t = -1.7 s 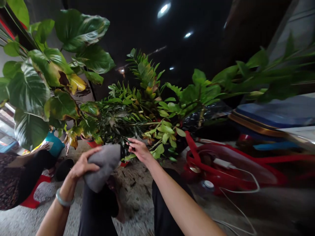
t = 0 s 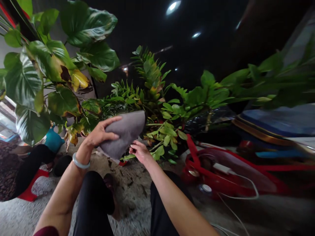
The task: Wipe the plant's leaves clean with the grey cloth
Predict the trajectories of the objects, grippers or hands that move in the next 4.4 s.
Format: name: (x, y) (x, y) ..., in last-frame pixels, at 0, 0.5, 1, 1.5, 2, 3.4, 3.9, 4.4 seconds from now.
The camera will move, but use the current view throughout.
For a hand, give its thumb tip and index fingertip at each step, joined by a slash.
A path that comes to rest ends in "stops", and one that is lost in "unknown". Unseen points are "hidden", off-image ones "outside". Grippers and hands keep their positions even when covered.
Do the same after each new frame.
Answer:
grey cloth: (123, 133) (116, 141) (120, 150) (120, 159) (116, 165) (104, 126) (111, 133) (123, 131)
left hand: (119, 138)/(122, 120) (112, 144)/(115, 126) (115, 152)/(122, 136) (115, 163)/(124, 146) (113, 171)/(120, 154) (103, 131)/(98, 117) (109, 136)/(106, 119) (119, 134)/(120, 116)

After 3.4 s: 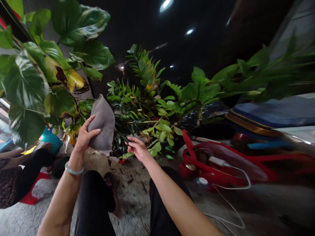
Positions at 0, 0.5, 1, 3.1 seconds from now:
grey cloth: (102, 126) (109, 132) (120, 129) (122, 154)
left hand: (101, 130)/(95, 117) (106, 135)/(103, 118) (116, 133)/(117, 115) unknown
right hand: (128, 144)/(128, 139) (129, 144)/(128, 139) (129, 144)/(130, 140) (128, 156)/(125, 153)

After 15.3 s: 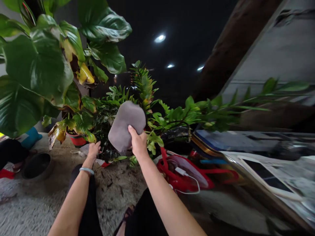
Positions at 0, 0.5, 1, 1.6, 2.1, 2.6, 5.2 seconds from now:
grey cloth: (127, 127) (126, 137) (109, 138) (108, 132) (115, 129) (123, 129) (106, 153)
left hand: (102, 141)/(98, 148) (100, 137)/(97, 134) (92, 135)/(99, 134) (93, 133)/(100, 136) (95, 135)/(98, 136) (102, 138)/(101, 138) (91, 135)/(97, 136)
right hand: (129, 128)/(130, 128) (129, 133)/(130, 132) (110, 135)/(109, 131) (111, 134)/(110, 131) (117, 129)/(118, 126) (125, 128)/(127, 127) (106, 148)/(105, 146)

